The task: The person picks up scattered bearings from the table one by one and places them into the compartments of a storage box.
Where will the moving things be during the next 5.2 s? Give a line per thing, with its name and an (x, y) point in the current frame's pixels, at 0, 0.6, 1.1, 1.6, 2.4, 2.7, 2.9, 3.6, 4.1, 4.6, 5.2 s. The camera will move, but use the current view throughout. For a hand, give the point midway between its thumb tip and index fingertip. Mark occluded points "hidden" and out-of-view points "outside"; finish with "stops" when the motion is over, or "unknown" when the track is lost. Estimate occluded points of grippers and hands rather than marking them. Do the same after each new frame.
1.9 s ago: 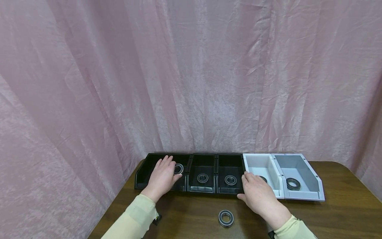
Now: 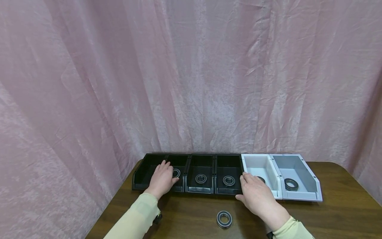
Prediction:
left hand: (174, 173) (174, 175) (174, 175) (175, 177) (175, 180) (175, 180) (175, 179) (173, 165) (182, 163) (190, 169) (199, 179)

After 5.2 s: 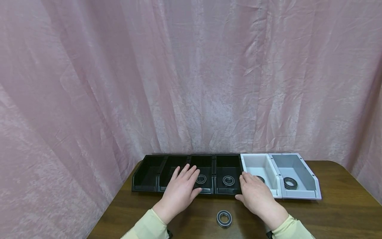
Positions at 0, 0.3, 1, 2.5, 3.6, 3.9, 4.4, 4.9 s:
steel ball bearing: (224, 218) (224, 218) (224, 218) (224, 218) (224, 219) (224, 219) (225, 221) (219, 213)
left hand: (198, 179) (202, 183) (208, 191) (222, 213) (223, 220) (223, 220) (222, 224) (217, 215)

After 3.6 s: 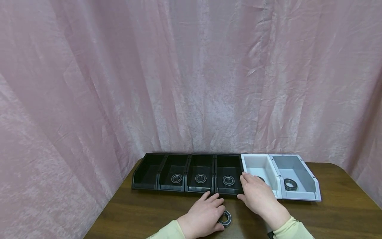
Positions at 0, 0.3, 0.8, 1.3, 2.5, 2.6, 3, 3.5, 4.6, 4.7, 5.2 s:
steel ball bearing: (224, 218) (224, 218) (225, 221) (219, 213) (198, 190) (197, 189) (190, 184) (183, 179) (168, 170) (166, 170) (158, 167)
left hand: (223, 219) (223, 219) (222, 224) (217, 214) (197, 191) (196, 189) (189, 184) (182, 179) (166, 171) (164, 171) (157, 168)

